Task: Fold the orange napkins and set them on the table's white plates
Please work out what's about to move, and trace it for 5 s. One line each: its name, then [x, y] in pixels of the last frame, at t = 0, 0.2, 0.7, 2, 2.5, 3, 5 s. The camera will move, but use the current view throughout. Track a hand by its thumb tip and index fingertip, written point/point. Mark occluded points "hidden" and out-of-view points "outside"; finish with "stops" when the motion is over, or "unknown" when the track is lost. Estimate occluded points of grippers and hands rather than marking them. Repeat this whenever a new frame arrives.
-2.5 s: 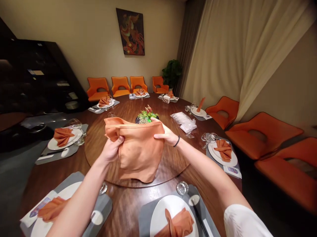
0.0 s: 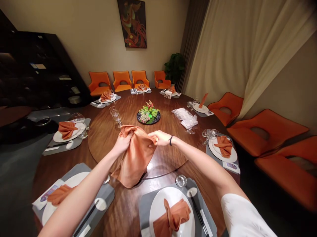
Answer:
stack of orange cloth napkins: [135, 154] [136, 132] [150, 157] [145, 155] [148, 151] [137, 127] [168, 144]
left hand: [132, 130]/[134, 129] [126, 112]/[127, 109] [146, 173]/[147, 174] [146, 152]/[149, 142] [140, 139]/[141, 136] [121, 108]/[128, 107] [161, 150]/[159, 146]
right hand: [152, 146]/[148, 141] [153, 120]/[152, 120] [165, 169]/[163, 169] [158, 147]/[154, 151] [166, 139]/[154, 138] [159, 128]/[155, 112] [177, 145]/[177, 143]

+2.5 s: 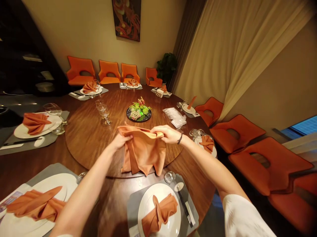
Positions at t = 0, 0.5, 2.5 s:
stack of orange cloth napkins: [143, 149] [137, 124] [159, 142]
left hand: [134, 136]/[134, 133] [121, 102]/[126, 102] [151, 148]/[150, 144]
right hand: [162, 137]/[151, 136] [160, 126]/[155, 109] [167, 143]/[167, 141]

